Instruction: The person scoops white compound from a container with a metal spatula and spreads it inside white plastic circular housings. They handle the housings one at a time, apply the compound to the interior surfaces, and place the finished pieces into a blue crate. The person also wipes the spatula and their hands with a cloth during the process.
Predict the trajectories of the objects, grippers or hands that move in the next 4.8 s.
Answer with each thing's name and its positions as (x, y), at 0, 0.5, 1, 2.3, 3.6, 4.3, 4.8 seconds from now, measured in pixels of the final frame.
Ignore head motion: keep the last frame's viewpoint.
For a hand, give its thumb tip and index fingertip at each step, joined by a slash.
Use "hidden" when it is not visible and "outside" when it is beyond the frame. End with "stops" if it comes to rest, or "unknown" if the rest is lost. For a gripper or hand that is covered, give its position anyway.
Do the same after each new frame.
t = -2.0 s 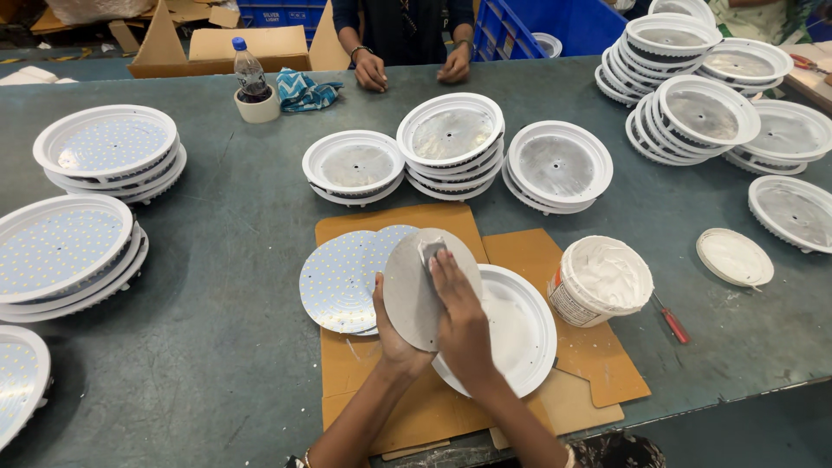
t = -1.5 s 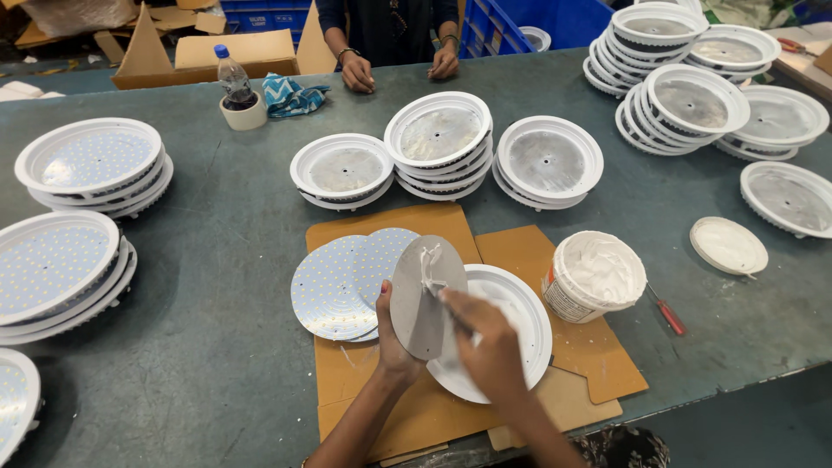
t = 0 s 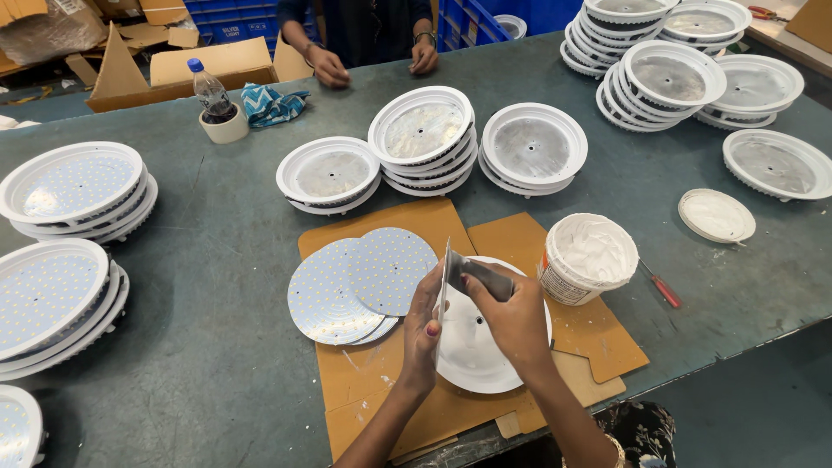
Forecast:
round LED board with metal back: (443, 299) (437, 302) (421, 299) (425, 306) (421, 299) (420, 303) (424, 306)
flat metal spatula: (476, 276) (430, 325) (449, 314) (462, 294) (460, 343) (437, 361) (441, 336)
left hand: (433, 326)/(443, 265) (395, 297)/(435, 285) (368, 291)/(410, 267) (376, 306)/(408, 283) (420, 336)/(410, 272) (375, 309)/(417, 286) (378, 304)/(414, 283)
right hand: (466, 281)/(465, 268) (446, 346)/(429, 321) (476, 316)/(461, 288) (476, 294)/(461, 277) (449, 345)/(447, 340) (457, 375)/(432, 347) (459, 345)/(444, 322)

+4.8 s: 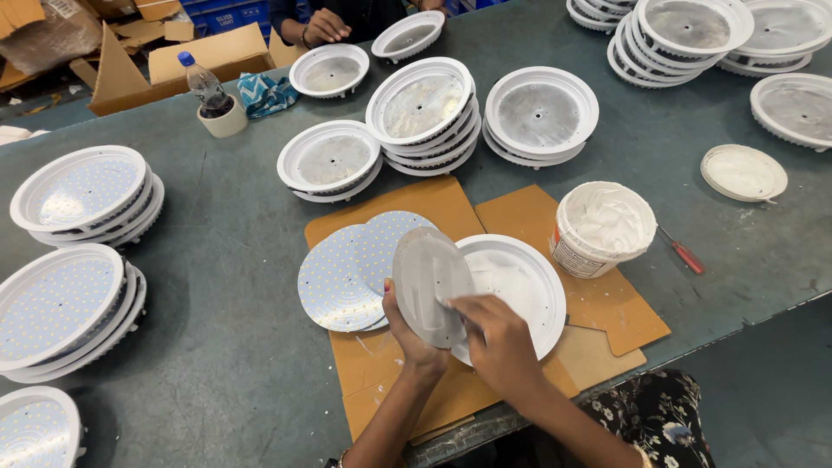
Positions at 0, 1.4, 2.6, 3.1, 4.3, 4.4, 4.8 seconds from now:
round LED board with metal back: (433, 286) (438, 284) (509, 301) (497, 302) (185, 411) (165, 418) (165, 418)
flat metal spatula: (451, 316) (444, 328) (586, 292) (590, 295) (583, 306) (590, 309) (598, 319)
white circular plastic housing: (498, 300) (498, 300) (498, 300) (490, 301) (202, 401) (174, 411) (174, 411)
left hand: (386, 287)/(422, 264) (392, 279)/(430, 262) (523, 327)/(512, 285) (453, 322)/(443, 314) unknown
right hand: (470, 323)/(453, 301) (473, 323)/(441, 299) (588, 301)/(586, 280) (588, 302)/(587, 281) (587, 315)/(580, 297) (594, 320)/(584, 301) (603, 329)/(592, 308)

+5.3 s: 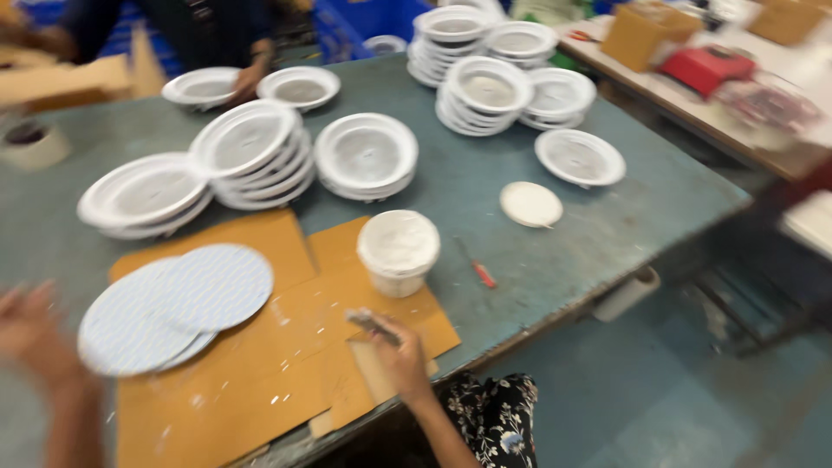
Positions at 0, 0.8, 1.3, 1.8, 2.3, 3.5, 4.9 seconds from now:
flat metal spatula: (373, 326) (376, 326) (352, 326) (356, 337) (352, 340) (268, 285) (279, 276)
left hand: (50, 294)/(15, 283) (12, 295)/(45, 240) (39, 287)/(69, 237) (40, 287)/(66, 244) (44, 286)/(63, 255) (62, 287)/(81, 250) (282, 282)/(293, 275)
right hand: (373, 336)/(364, 312) (375, 336)/(373, 315) (360, 338)/(356, 306) (355, 343)/(386, 286) (350, 345)/(377, 286) (275, 296)/(282, 258) (284, 296)/(276, 267)

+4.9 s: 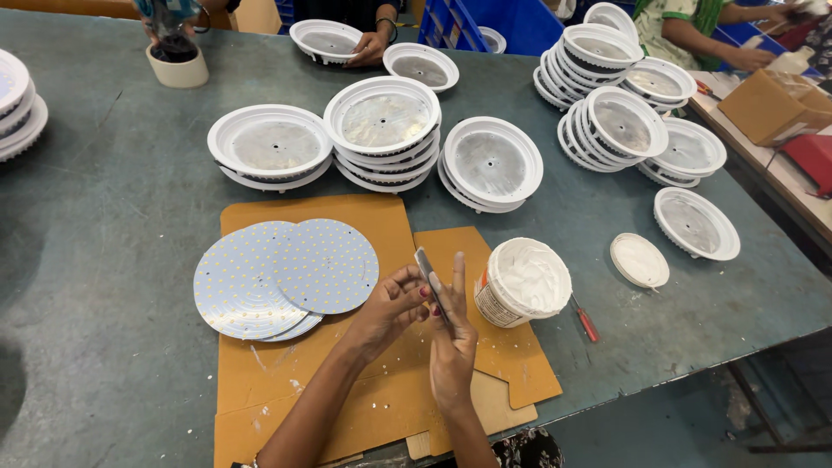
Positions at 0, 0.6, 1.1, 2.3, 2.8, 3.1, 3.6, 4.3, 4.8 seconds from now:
flat metal spatula: (433, 286) (396, 250) (404, 257) (460, 318) stops
left hand: (424, 289)/(430, 283) (384, 260)/(388, 262) (393, 264)/(395, 268) (391, 260)/(400, 263) (392, 265)/(400, 266) (392, 265)/(400, 267) (395, 266)/(403, 269) stops
right hand: (433, 308)/(431, 275) (564, 306)/(500, 250) (494, 308)/(583, 261) (471, 342)/(470, 328) (468, 343)/(464, 336) stops

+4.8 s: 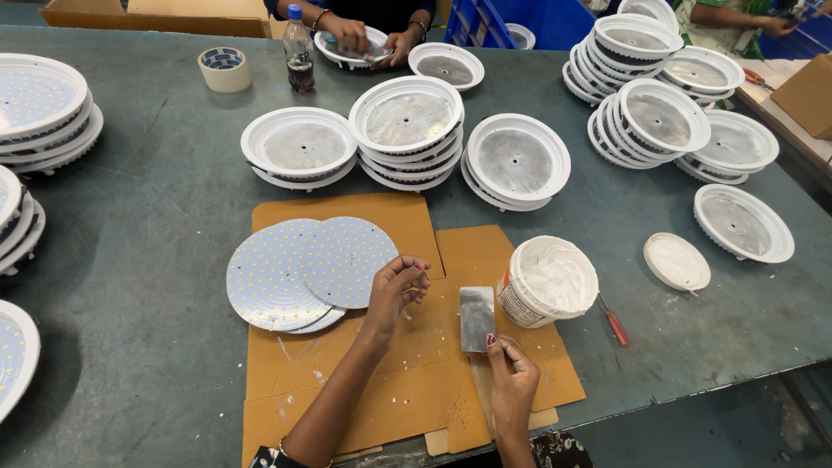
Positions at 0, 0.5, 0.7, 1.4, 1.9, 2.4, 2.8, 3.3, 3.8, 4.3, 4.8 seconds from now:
left hand: (417, 267)/(424, 270) (417, 268)/(426, 270) (418, 267)/(426, 270) (403, 272)/(410, 270) (396, 265)/(404, 264) (411, 266)/(419, 264) (412, 269)/(419, 267) (416, 273)/(423, 274) (420, 273)/(427, 277) stops

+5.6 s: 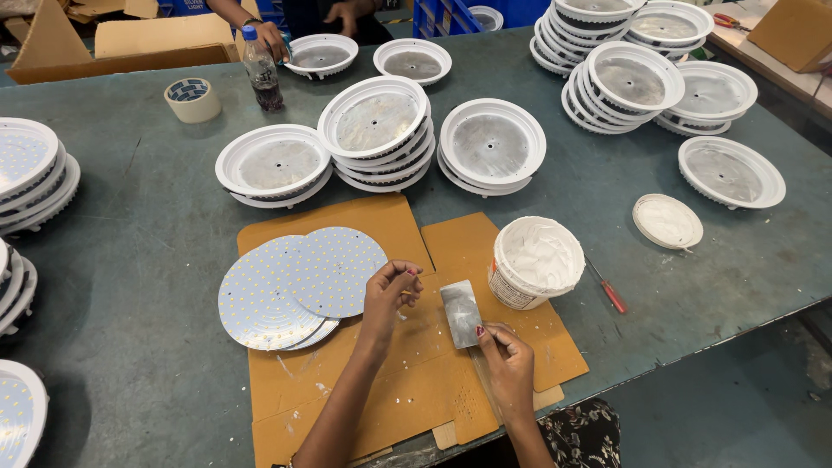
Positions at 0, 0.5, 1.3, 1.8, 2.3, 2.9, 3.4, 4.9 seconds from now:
left hand: (409, 272)/(417, 275) (411, 273)/(418, 275) (405, 263)/(412, 264) (405, 271)/(413, 273) (400, 265)/(405, 266) (402, 261)/(403, 264) (406, 266)/(409, 269) (390, 266)/(395, 267)

